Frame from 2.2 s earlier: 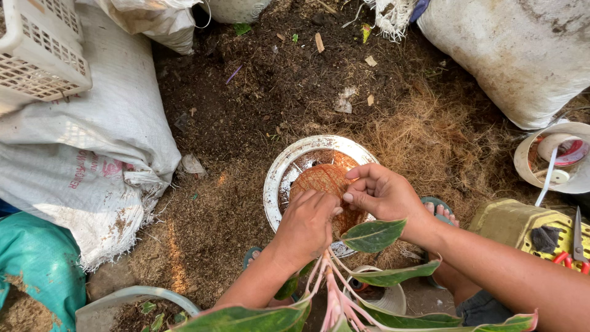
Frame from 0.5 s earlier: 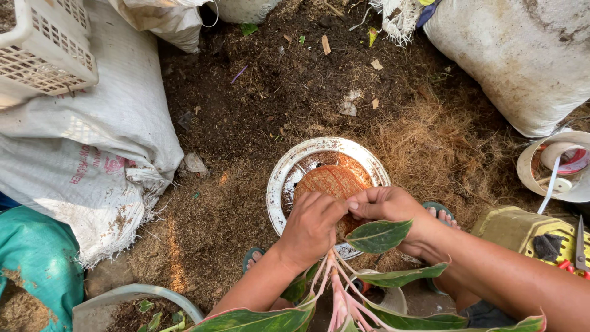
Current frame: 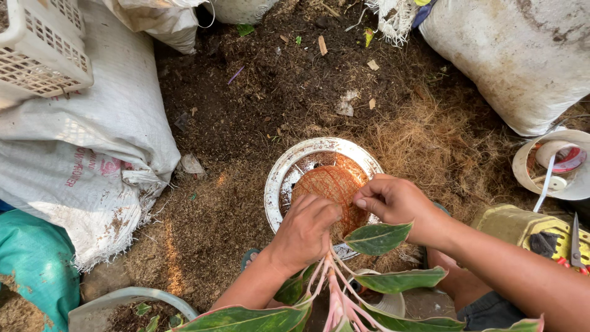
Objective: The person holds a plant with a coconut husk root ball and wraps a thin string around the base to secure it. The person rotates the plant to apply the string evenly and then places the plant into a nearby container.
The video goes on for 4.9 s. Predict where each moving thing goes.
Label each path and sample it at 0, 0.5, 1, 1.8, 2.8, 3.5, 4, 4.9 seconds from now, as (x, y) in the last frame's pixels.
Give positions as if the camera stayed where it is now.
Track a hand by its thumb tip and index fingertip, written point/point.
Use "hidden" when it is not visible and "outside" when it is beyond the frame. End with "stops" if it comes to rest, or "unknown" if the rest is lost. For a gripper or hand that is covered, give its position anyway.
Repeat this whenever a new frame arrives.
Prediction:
pink-stemmed leafy plant with string-wrapped coconut husk root ball: (335, 231) (340, 224) (340, 231) (335, 225) (323, 221) (329, 236) (329, 231) (333, 231)
left hand: (325, 219)/(335, 216) (335, 227)/(331, 223) (333, 228)/(328, 227) (329, 222)/(332, 222) (311, 212)/(312, 212) (329, 210)/(333, 189) (330, 212)/(331, 186) (328, 213)/(326, 197)
right hand: (360, 202)/(359, 201) (367, 194)/(370, 193) (352, 188)/(349, 195) (350, 191)/(353, 192) (345, 220)/(350, 211) (342, 232)/(338, 223) (344, 206)/(342, 202) (342, 213)/(340, 211)

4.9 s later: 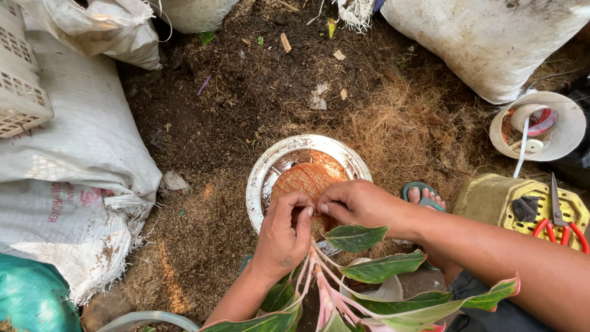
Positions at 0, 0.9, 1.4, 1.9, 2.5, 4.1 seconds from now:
pink-stemmed leafy plant with string-wrapped coconut husk root ball: (316, 229) (313, 224) (315, 218) (307, 212) (261, 146) (307, 153)
left hand: (308, 212)/(303, 197) (300, 214)/(297, 216) (294, 211)/(292, 207) (272, 181)/(272, 167) (243, 218)/(259, 184) (284, 203)/(313, 182)
right hand: (323, 210)/(321, 208) (331, 200)/(337, 206) (342, 184)/(347, 173) (328, 164)/(317, 176) (332, 143)/(312, 146) (497, 92)/(493, 88)

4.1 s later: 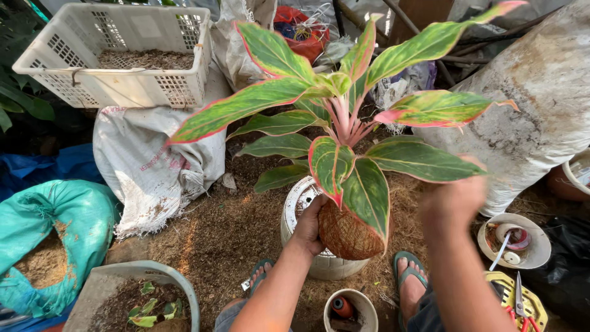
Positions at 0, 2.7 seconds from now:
pink-stemmed leafy plant with string-wrapped coconut husk root ball: (348, 171) (247, 224)
left hand: (325, 192)/(343, 194) (278, 220)/(246, 206)
right hand: (457, 158)/(457, 158) (244, 223)/(238, 214)

